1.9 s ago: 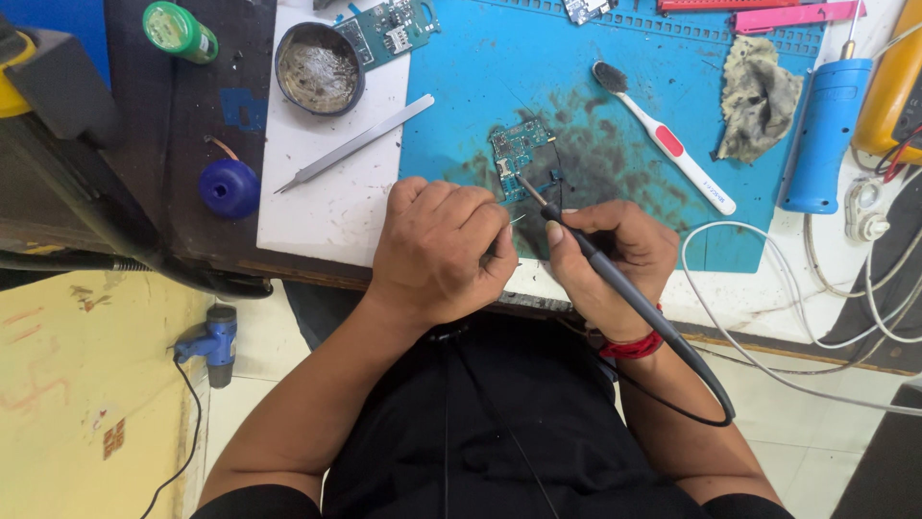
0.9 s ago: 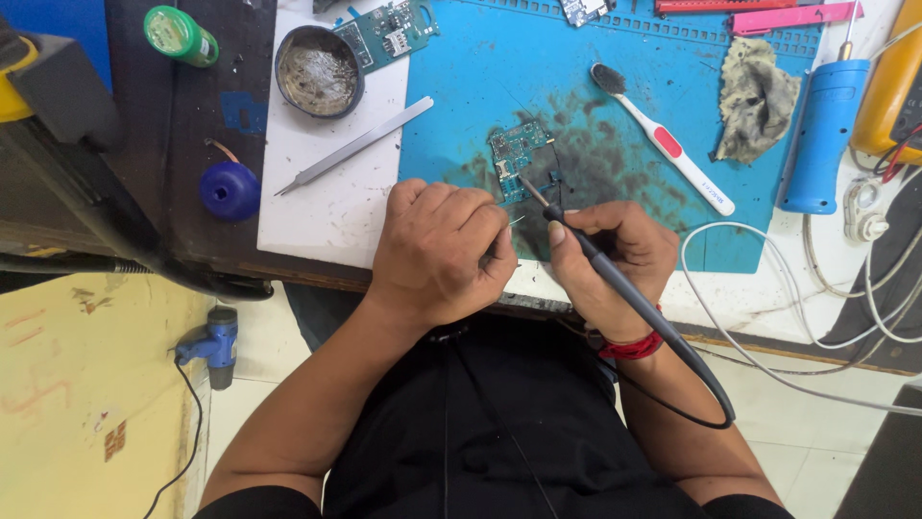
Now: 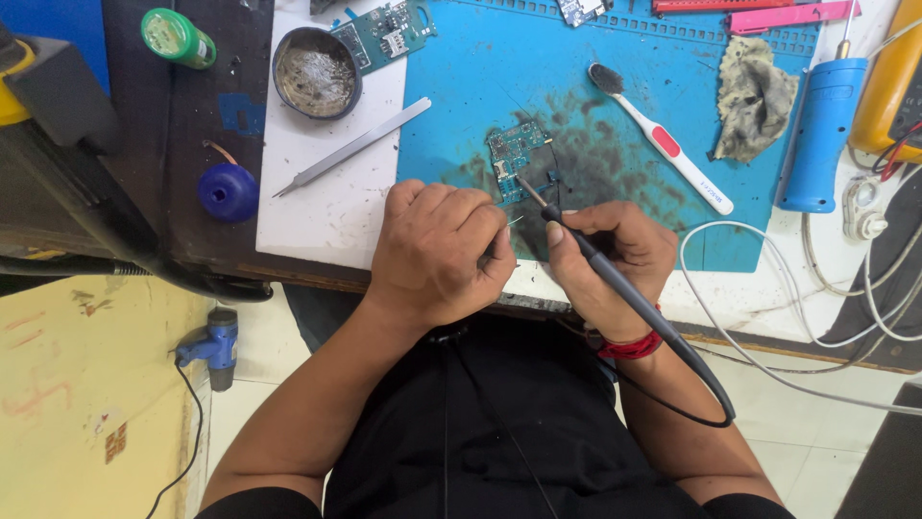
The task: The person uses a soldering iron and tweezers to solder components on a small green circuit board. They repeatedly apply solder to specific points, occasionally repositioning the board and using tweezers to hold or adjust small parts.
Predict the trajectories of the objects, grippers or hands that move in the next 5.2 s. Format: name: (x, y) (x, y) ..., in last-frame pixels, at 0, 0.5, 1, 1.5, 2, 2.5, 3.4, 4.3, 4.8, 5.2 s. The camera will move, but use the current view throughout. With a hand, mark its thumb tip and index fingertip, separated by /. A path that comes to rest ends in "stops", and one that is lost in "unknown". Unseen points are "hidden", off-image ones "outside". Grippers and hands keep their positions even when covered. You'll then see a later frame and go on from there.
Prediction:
dark grey soldering iron: (622, 287) (622, 286) (625, 287) (626, 287) (621, 287) (623, 289) (377, 169) (377, 168) (381, 171) (508, 189)
metal tweezers: (354, 146) (354, 146) (354, 146) (361, 143) (149, 103) (235, 97) (247, 137) (247, 154) (246, 156) (284, 183)
round black flux tin: (317, 74) (317, 74) (317, 74) (317, 74) (317, 74) (317, 74) (344, 132) (350, 130) (352, 126) (355, 118)
thin solder wire: (514, 221) (515, 219) (463, 110) (439, 128) stops
left hand: (501, 229)/(493, 228) (503, 229)/(494, 228) (461, 137)/(456, 94) (364, 160)/(350, 136) (255, 110)/(204, 73) (265, 65)/(254, 78) (296, 109)/(275, 123) (306, 123)/(286, 129) (289, 129)/(273, 132) (339, 162)/(312, 155)
right hand: (558, 225)/(572, 222) (557, 225)/(570, 219) (560, 223)/(574, 219) (562, 220)/(576, 218) (562, 225)/(575, 219) (563, 226)/(577, 220) (344, 169)/(333, 71) (346, 172)/(340, 83) (345, 168)/(338, 76) (463, 143)/(475, 74)

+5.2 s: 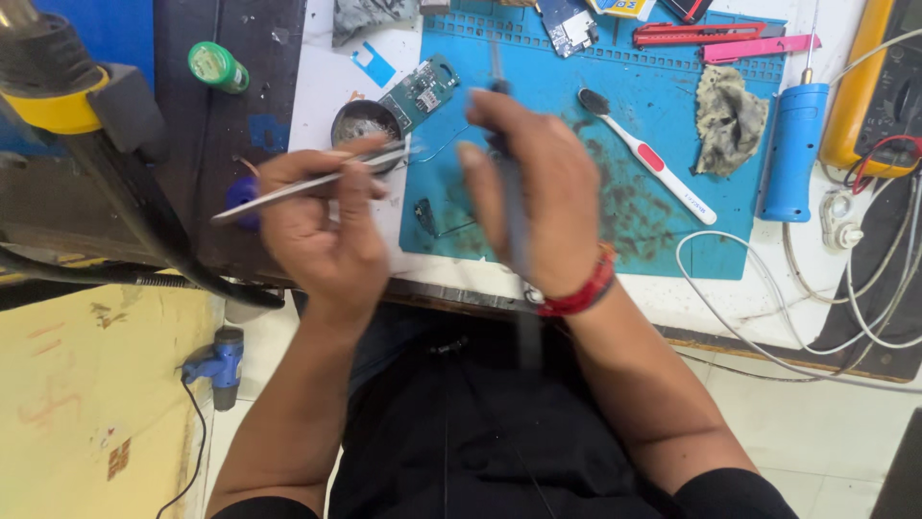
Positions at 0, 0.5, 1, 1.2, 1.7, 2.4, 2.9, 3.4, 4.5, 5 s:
dark grey soldering iron: (513, 195) (624, 291) (611, 291) stops
metal tweezers: (314, 183) (453, 189) stops
left hand: (363, 167)/(338, 161) (488, 182)/(489, 168) stops
right hand: (474, 154)/(487, 93) (571, 238)/(585, 228) (553, 237)/(568, 232) stops

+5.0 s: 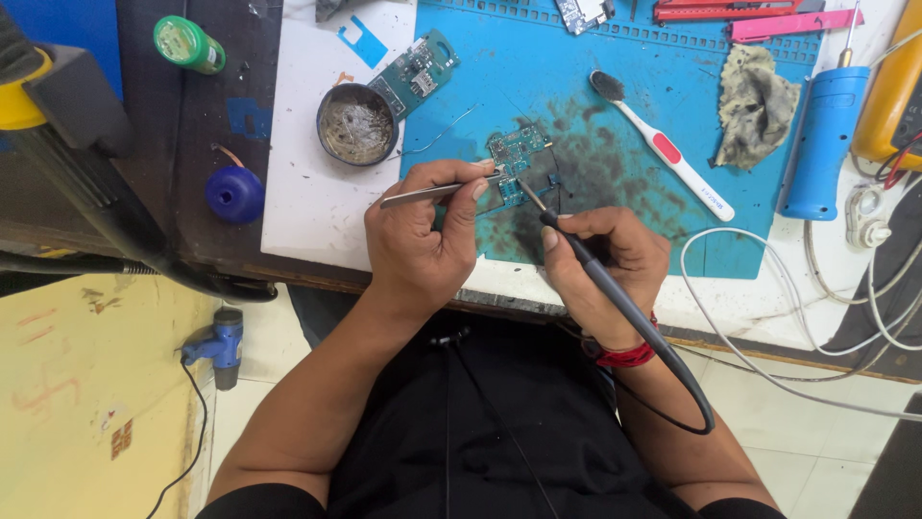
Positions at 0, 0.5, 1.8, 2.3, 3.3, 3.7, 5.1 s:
dark grey soldering iron: (612, 291) (612, 290) (626, 296) stops
right hand: (550, 230)/(564, 224) (549, 231)/(563, 223) (567, 239)/(580, 236) stops

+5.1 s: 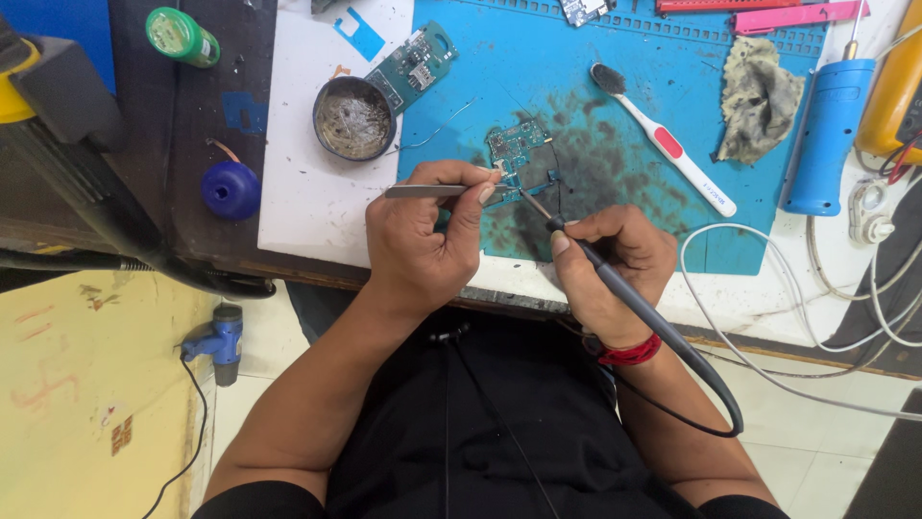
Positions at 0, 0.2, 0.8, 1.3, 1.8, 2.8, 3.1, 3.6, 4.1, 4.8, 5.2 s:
dark grey soldering iron: (630, 296) (629, 296) (638, 284) (622, 289) (594, 287) (677, 236) (625, 279) (656, 289) (621, 299) stops
right hand: (565, 235)/(578, 235) (566, 236)/(578, 234) (585, 228)/(600, 224) (562, 224)/(578, 220) (561, 235)/(564, 217) (628, 172)/(634, 168) (611, 224)/(586, 209) (594, 219)/(612, 205) (557, 234)/(574, 233) stops

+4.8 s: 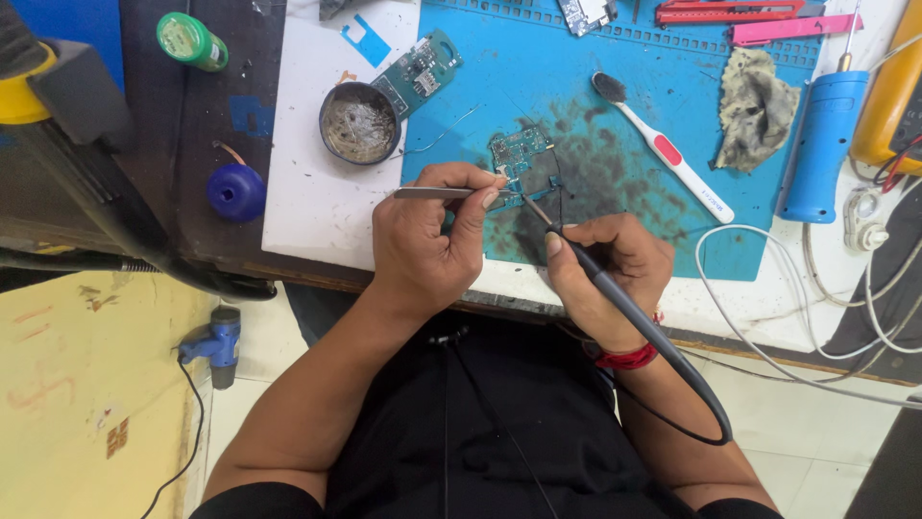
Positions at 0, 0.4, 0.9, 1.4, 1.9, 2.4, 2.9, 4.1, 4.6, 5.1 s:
metal tweezers: (457, 193) (457, 193) (457, 193) (458, 192) (457, 192) (457, 193) (459, 194) (458, 193) (502, 79) hidden
left hand: (492, 186)/(485, 181) (492, 186)/(486, 181) (493, 187)/(486, 181) (492, 185)/(485, 180) (492, 185)/(486, 180) (492, 186)/(486, 181) (494, 186)/(488, 181) (493, 186)/(487, 181) (490, 93)/(470, 75) (386, 2)/outside
right hand: (556, 238)/(572, 237) (556, 237)/(573, 236) (556, 236)/(572, 235) (555, 234)/(571, 233) (556, 234)/(572, 233) (557, 233)/(573, 232) (557, 235)/(571, 235) (558, 234)/(575, 233) (566, 229)/(583, 225) (569, 228)/(588, 224)

